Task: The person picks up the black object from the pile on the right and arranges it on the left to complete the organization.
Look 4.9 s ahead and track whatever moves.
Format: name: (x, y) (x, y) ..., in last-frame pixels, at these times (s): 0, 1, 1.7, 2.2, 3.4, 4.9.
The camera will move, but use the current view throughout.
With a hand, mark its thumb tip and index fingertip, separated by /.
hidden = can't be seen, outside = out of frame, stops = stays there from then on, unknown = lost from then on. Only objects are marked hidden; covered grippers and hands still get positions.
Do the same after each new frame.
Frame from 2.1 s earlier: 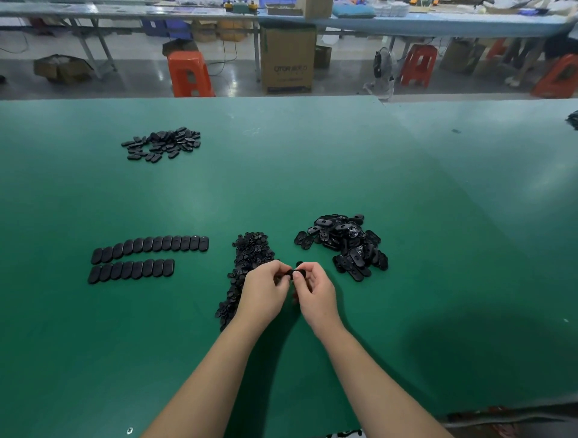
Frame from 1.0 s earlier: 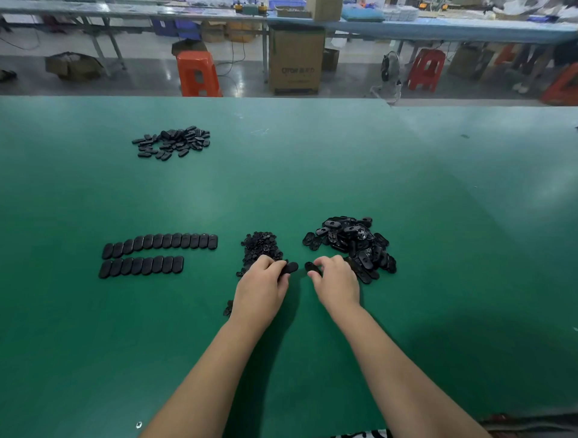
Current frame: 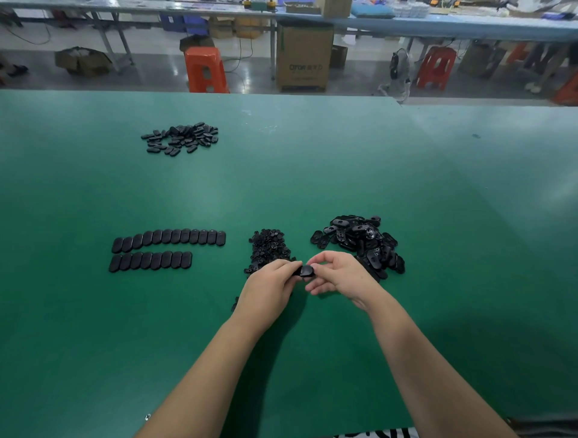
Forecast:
black oval plastic shell: (305, 271) (302, 260) (305, 261) (303, 262) (211, 269) (197, 258)
left hand: (296, 275)/(299, 262) (299, 268)/(301, 263) (298, 270)/(302, 259) (297, 270)/(300, 261) (209, 280)/(207, 271) (245, 262)/(245, 263)
right hand: (311, 267)/(308, 268) (307, 265)/(303, 255) (312, 261)/(307, 251) (310, 262)/(304, 252) (332, 272)/(326, 273) (333, 273)/(327, 274)

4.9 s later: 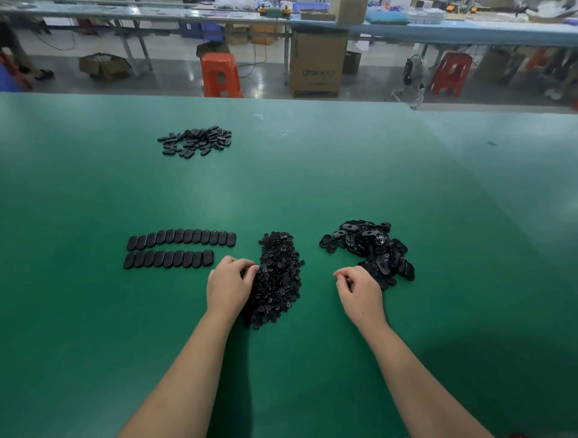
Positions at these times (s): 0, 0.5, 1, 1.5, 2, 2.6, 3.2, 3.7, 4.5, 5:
black oval plastic shell: (331, 246) (331, 246) (329, 264) (328, 270) (315, 273) (326, 270) (318, 274) (316, 272) (317, 269) (326, 274)
left hand: (254, 264)/(254, 264) (248, 265)/(250, 265) (251, 268)/(252, 270) (249, 265)/(248, 270) (241, 268)/(245, 266) (243, 269)/(248, 264) (248, 265)/(253, 261) (301, 266)/(307, 263) (306, 267)/(309, 269) (321, 266)/(325, 267)
right hand: (341, 278)/(335, 278) (329, 275)/(329, 262) (325, 261)/(324, 261) (321, 269)/(332, 265) (322, 272)/(313, 270) (324, 274)/(323, 274) (318, 277)/(313, 273) (317, 278)/(312, 270) (322, 277)/(318, 271) (316, 279)/(314, 279)

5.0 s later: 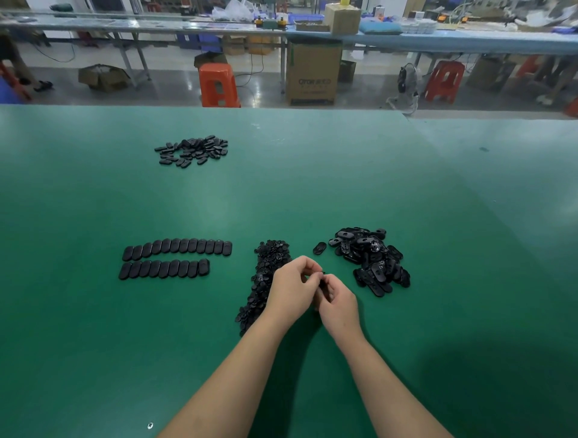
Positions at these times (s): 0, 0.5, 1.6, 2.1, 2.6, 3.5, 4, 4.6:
left hand: (316, 275)/(320, 275) (307, 279)/(312, 280) (313, 278)/(317, 281) (308, 278)/(313, 279) (309, 277)/(308, 274) (315, 281)/(318, 280) (320, 280)/(318, 282) (317, 278)/(318, 270)
right hand: (312, 287)/(310, 288) (320, 282)/(312, 279) (323, 282)/(319, 276) (323, 284)/(315, 279) (322, 285)/(310, 280) (323, 282)/(318, 281) stops

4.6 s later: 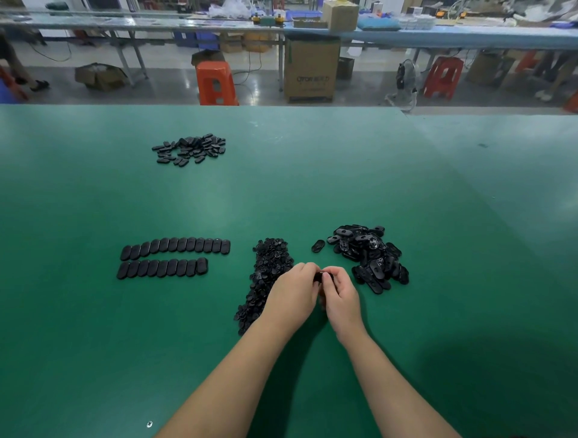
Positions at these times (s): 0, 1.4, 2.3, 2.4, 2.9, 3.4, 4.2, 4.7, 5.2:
black oval plastic shell: (320, 276) (211, 265) stops
black oval plastic shell: (318, 246) (318, 246) (318, 246) (318, 246) (317, 245) (314, 266) (319, 264) (328, 260) (323, 262)
left hand: (316, 276)/(317, 268) (210, 272)/(208, 261) (254, 273)/(255, 272) (253, 273)/(253, 274) (247, 273)/(249, 271) (247, 272)/(247, 275) (246, 272)/(246, 276) (238, 270)/(241, 260) (237, 267)/(242, 266)
right hand: (323, 276)/(319, 276) (316, 280)/(310, 284) (313, 282)/(307, 286) (312, 284)/(307, 287) (318, 260)/(316, 249) (316, 268)/(316, 263) (329, 270)/(326, 254) (331, 264)/(331, 260) (330, 263)/(322, 266)

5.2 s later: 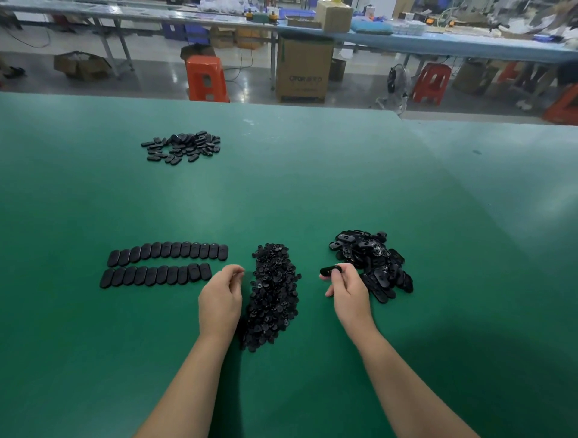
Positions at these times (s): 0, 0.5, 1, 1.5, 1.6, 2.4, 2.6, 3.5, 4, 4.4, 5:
black oval plastic shell: (330, 270) (310, 283) (315, 278) (317, 280) (315, 282) (317, 277) (318, 277) (319, 276) (319, 277) (319, 278) (314, 279)
left hand: (237, 275)/(242, 273) (236, 278)/(236, 268) (239, 281)/(246, 273) (239, 275)/(243, 271) (243, 272)/(247, 270) (305, 275)/(309, 277) (306, 273)/(310, 274) (314, 277)/(311, 278) (311, 280)/(316, 281) (313, 277)/(313, 280) (309, 278)/(312, 269)
right hand: (335, 270)/(327, 273) (311, 288)/(307, 278) (311, 281)/(306, 278) (311, 283)/(313, 268) (316, 281)/(312, 278) (320, 279)/(312, 277) stops

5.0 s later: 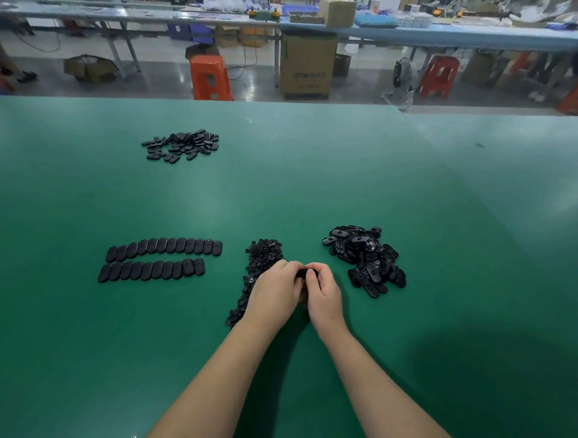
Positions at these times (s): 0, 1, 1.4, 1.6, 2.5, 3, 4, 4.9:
black oval plastic shell: (303, 274) (209, 259) stops
black oval plastic shell: hidden (353, 277) (353, 277) (353, 277) (358, 278) (332, 261) (302, 275) (300, 276)
left hand: (298, 273)/(302, 264) (215, 268)/(219, 261) (244, 275)/(246, 276) (243, 277)/(241, 281) (236, 282)/(238, 277) (233, 279)/(239, 273) (242, 273)/(248, 270) (287, 275)/(292, 276)
right hand: (309, 271)/(304, 271) (301, 274)/(297, 276) (301, 277)/(296, 277) (300, 279)/(295, 278) (358, 277)/(362, 270) (331, 267)/(327, 261) (305, 283)/(299, 268) (300, 285)/(296, 275)

